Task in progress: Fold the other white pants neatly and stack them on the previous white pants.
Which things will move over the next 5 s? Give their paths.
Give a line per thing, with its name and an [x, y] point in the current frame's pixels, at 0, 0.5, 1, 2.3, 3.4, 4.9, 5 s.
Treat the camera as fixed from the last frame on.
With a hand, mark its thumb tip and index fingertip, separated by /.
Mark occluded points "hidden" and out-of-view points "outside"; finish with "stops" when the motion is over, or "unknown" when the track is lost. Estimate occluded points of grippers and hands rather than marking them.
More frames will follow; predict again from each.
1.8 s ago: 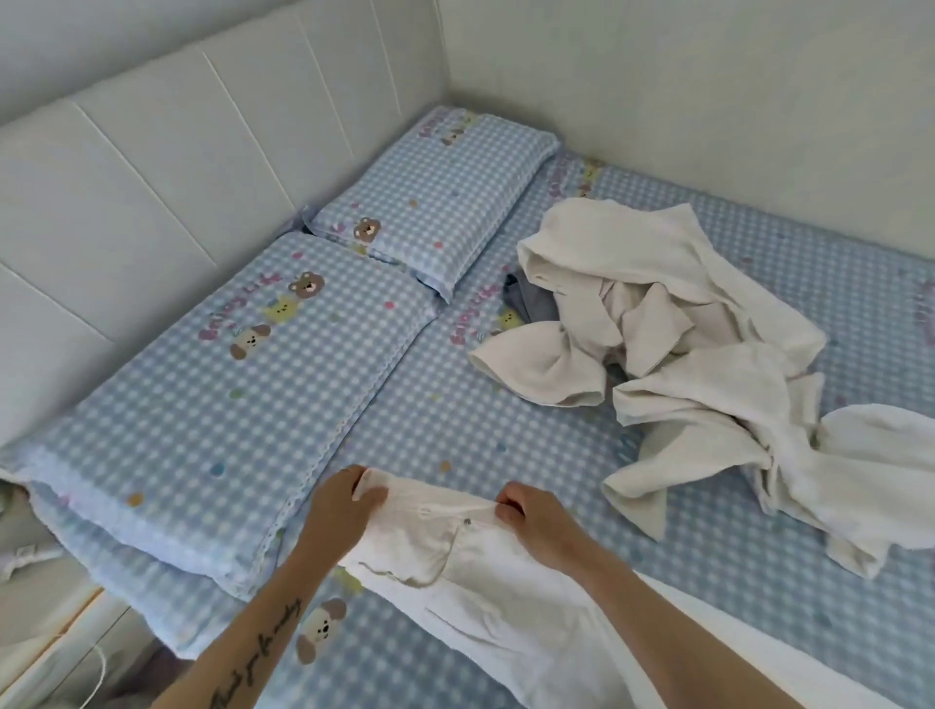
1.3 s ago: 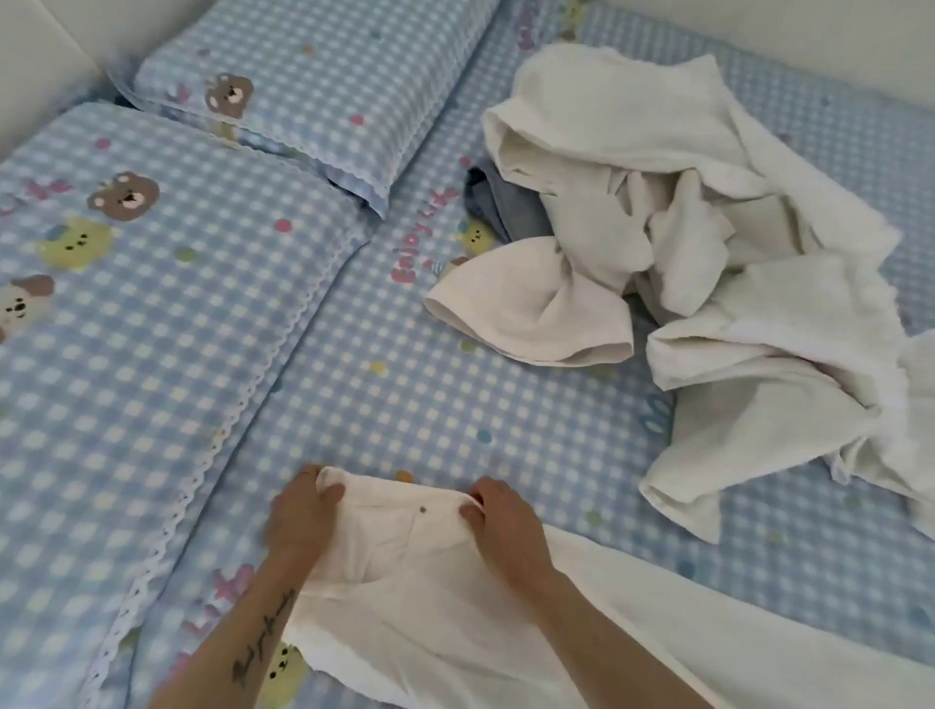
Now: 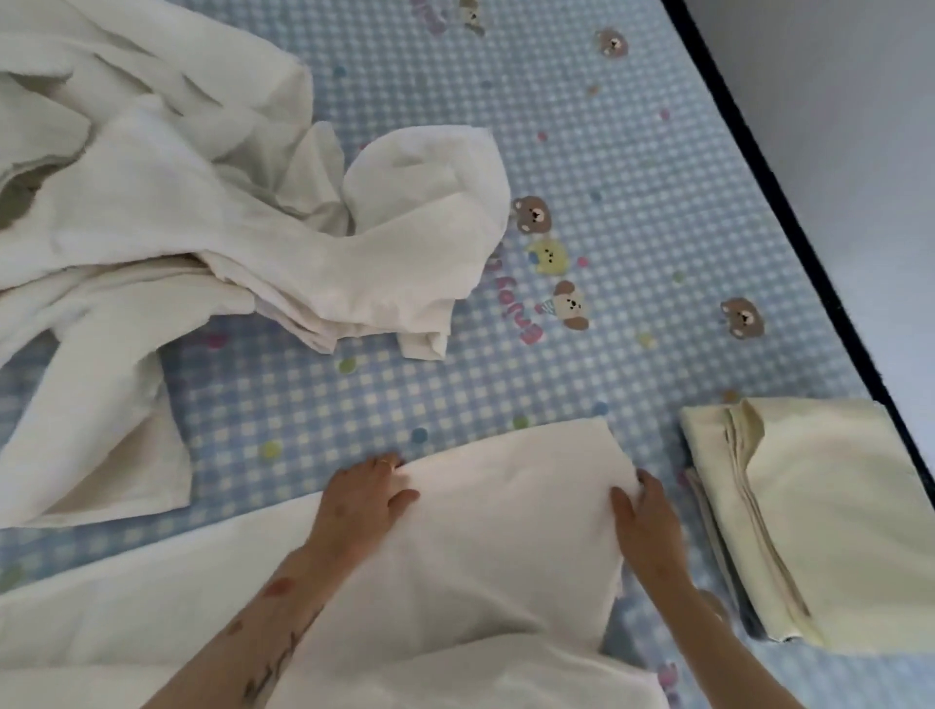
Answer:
white jeans with riveted pockets: [190, 614] [337, 549] [221, 691] [147, 628] [166, 701] outside outside
left hand: [413, 485]/[399, 467] [480, 419]/[478, 406] outside [368, 440]/[366, 428] outside outside outside
right hand: [618, 492]/[639, 477] [657, 485]/[673, 438] outside/[618, 687] [578, 394]/[595, 372] [660, 508]/[670, 502] outside outside

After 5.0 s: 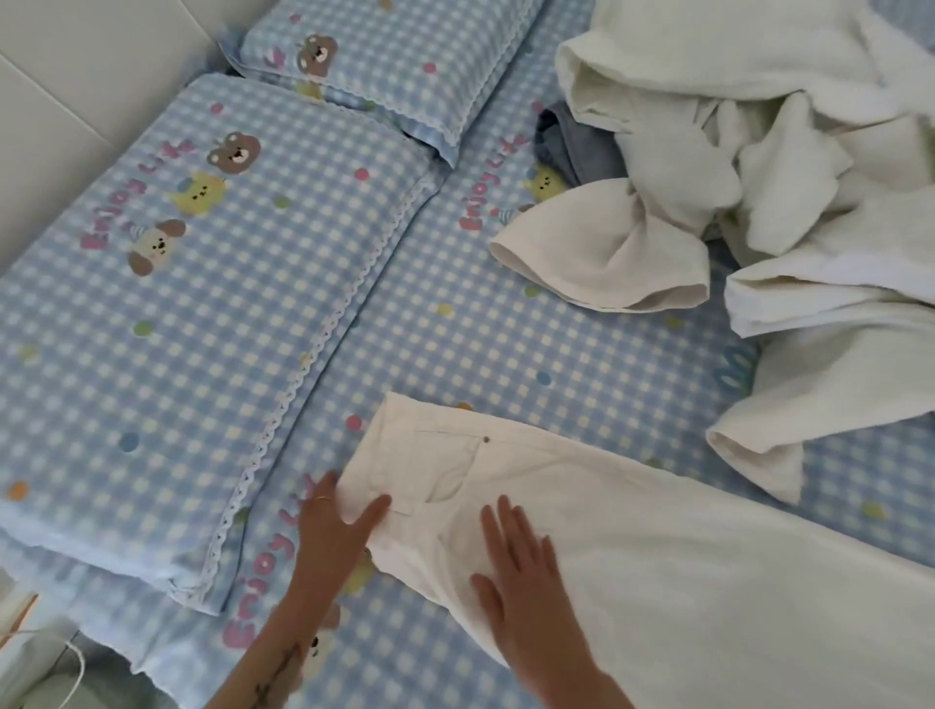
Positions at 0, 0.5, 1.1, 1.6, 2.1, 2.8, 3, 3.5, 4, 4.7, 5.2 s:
white jeans with riveted pockets: [716, 599] [756, 627] [865, 668] outside outside outside outside outside outside [846, 692] [812, 682]
left hand: [388, 499]/[335, 474] [467, 531]/[440, 497] [600, 667]/[644, 599] [658, 683]/[698, 648] [752, 672]/[729, 599] outside outside outside outside [674, 544]/[674, 487] [711, 622]/[649, 587]
right hand: [477, 571]/[487, 516] [413, 560]/[446, 493] [839, 698]/[868, 670] outside outside outside outside outside outside [795, 683]/[800, 651] outside

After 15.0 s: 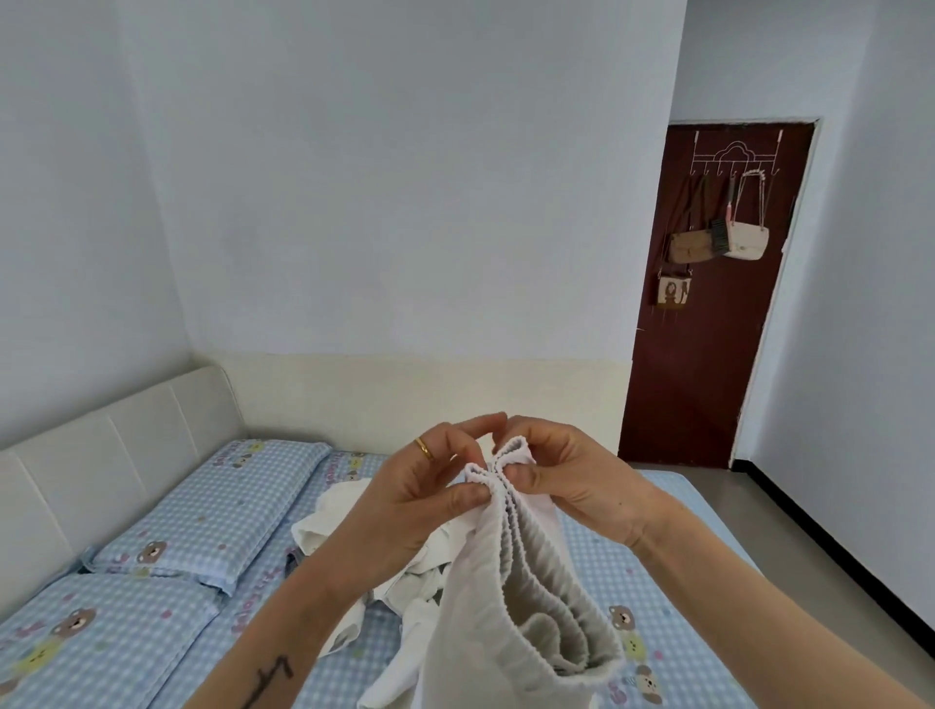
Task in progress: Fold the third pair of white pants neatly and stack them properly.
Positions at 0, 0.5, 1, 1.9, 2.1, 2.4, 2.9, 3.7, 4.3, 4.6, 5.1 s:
white elastic-waist pants: [497, 636] [492, 682] [496, 686] [261, 649] [175, 612] [63, 595] [110, 601] outside outside outside outside
left hand: [491, 491]/[484, 477] [494, 523]/[491, 511] [491, 508]/[486, 501] [196, 488]/[183, 488] [99, 457]/[86, 460] outside [123, 449]/[110, 442] outside outside outside outside
right hand: [503, 471]/[495, 456] [490, 500]/[512, 499] [513, 559]/[539, 523] [239, 457]/[251, 442] [153, 425]/[158, 409] [49, 370]/[64, 350] [181, 411]/[200, 399] outside outside outside outside

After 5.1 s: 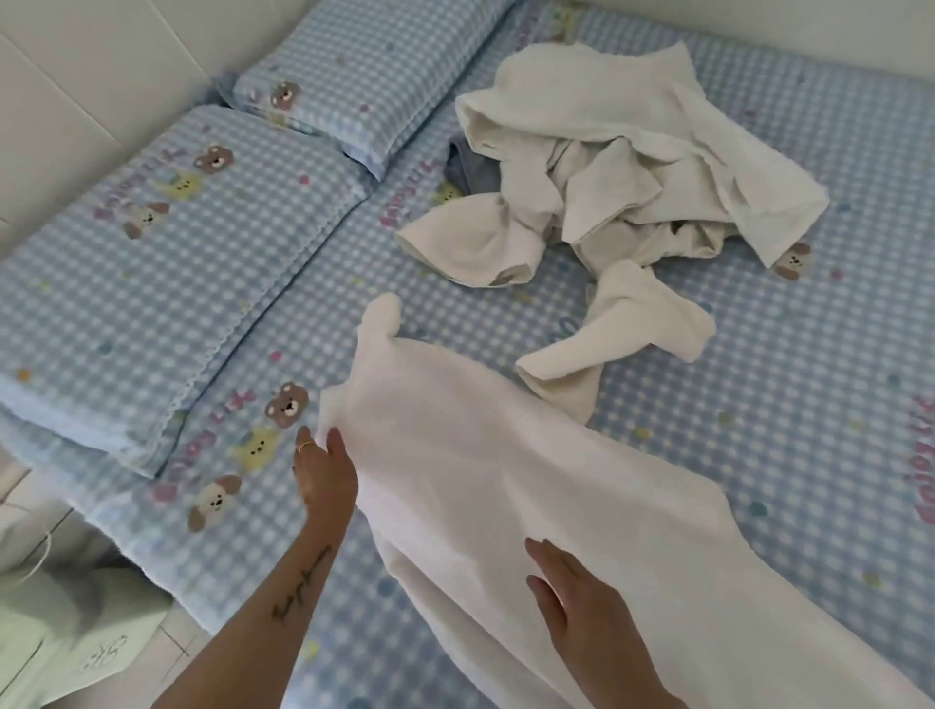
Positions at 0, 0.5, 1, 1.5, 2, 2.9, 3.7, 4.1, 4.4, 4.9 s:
white elastic-waist pants: [570, 548] [494, 454] [550, 462] [493, 480] [390, 449] [564, 510] [470, 471] [430, 482] [417, 482] [381, 455]
left hand: [332, 429]/[303, 430] [342, 386]/[353, 371] [346, 397]/[342, 394] [267, 409]/[269, 394] [231, 464]/[226, 457] [560, 473]/[587, 412] [345, 410]/[337, 398] [237, 497]/[230, 492] [240, 510]/[231, 491] [231, 499]/[231, 487]
right hand: [527, 607]/[524, 559] [359, 398]/[364, 367] [747, 420]/[743, 425] [420, 350]/[428, 326] [376, 335]/[380, 338] [717, 468]/[786, 493] [314, 494]/[326, 459] [422, 355]/[440, 349] [407, 378]/[432, 367] [384, 336]/[396, 316]

